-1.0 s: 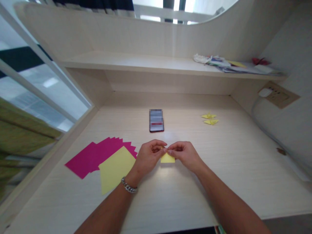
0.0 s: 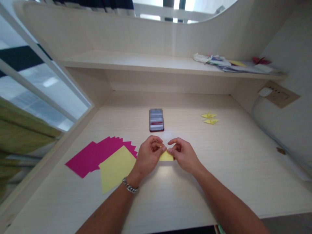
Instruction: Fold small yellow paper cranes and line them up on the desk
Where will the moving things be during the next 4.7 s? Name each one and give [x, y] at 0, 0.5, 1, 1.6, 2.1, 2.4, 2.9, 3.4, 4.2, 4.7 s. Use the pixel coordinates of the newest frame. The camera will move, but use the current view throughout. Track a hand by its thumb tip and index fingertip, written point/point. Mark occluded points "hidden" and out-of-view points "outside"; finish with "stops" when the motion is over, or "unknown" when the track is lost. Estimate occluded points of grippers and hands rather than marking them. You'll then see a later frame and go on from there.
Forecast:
folded yellow paper: [167, 156] [167, 157] [161, 151] [171, 159] [168, 141] [165, 145] [168, 151] [168, 153] stops
left hand: [166, 147]/[162, 143] [166, 149]/[164, 144] [162, 144]/[157, 140] [164, 156]/[166, 151] [171, 150]/[171, 145] [168, 147]/[167, 149] [170, 151]/[169, 150] [168, 150]/[167, 149] [168, 152]/[169, 152] [169, 152]/[171, 152]
right hand: [168, 150]/[168, 145] [169, 151]/[169, 154] [176, 149]/[174, 151] [174, 154]/[174, 156] [174, 142]/[174, 143] [169, 147]/[169, 146] [171, 149]/[172, 148] [172, 150]/[171, 147] [174, 150]/[172, 147] [172, 148]/[170, 149]

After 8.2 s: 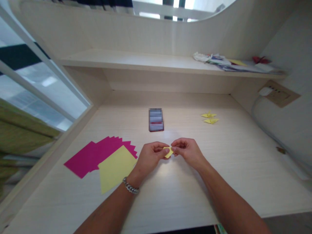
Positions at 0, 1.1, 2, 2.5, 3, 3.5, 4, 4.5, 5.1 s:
folded yellow paper: [169, 153] [169, 151] [167, 153] [168, 154] [168, 149] [174, 151] [173, 149] [167, 142] [168, 145]
left hand: [171, 150]/[171, 148] [170, 149]/[169, 146] [168, 147]/[169, 150] [169, 149]/[169, 152] [167, 146]/[167, 147] [165, 153]/[168, 155] [170, 151]/[173, 146] [166, 143]/[165, 143] [166, 143]/[166, 145]
right hand: [171, 149]/[171, 146] [173, 144]/[174, 149] [171, 149]/[170, 152] [173, 152]/[170, 154] [172, 145]/[172, 147] [179, 144]/[180, 148] [176, 141]/[174, 145] [169, 145]/[170, 137] [172, 141]/[171, 142]

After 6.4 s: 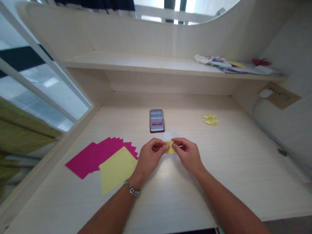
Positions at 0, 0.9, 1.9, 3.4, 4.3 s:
left hand: [168, 147]/[165, 146] [167, 145]/[166, 147] [168, 147]/[167, 143] [167, 145]/[167, 141] [169, 147]/[170, 140]
right hand: [174, 145]/[171, 141] [175, 145]/[171, 139] [171, 144]/[172, 144] [168, 151]/[164, 145] [170, 149]/[165, 146]

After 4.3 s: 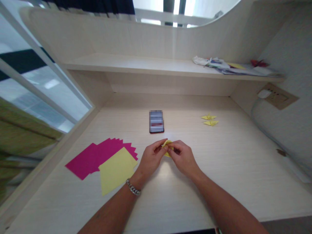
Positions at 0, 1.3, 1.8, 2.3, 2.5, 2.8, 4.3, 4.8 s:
folded yellow paper: [168, 147] [161, 149] [163, 149] [164, 152] stops
left hand: [168, 148]/[169, 141] [164, 144]/[164, 141] [167, 147]/[169, 143] [165, 149]/[166, 144] [166, 150]/[166, 144] [167, 148]/[168, 144] [169, 149]/[171, 145] [171, 152]/[173, 151]

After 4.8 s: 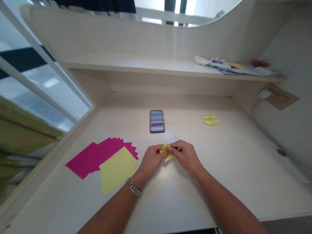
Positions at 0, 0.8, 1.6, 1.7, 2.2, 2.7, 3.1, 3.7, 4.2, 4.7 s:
left hand: [171, 152]/[173, 151] [171, 156]/[173, 157] [170, 156]/[172, 159] [171, 156]/[173, 158] [171, 155]/[172, 158] [168, 149]/[170, 144] [167, 149]/[168, 141] [169, 150]/[169, 141] [170, 152]/[169, 142] [169, 151]/[169, 145]
right hand: [170, 148]/[166, 146] [170, 147]/[168, 146] [172, 144]/[171, 145] [173, 143]/[171, 144] [171, 146]/[170, 145] [170, 149]/[169, 146] stops

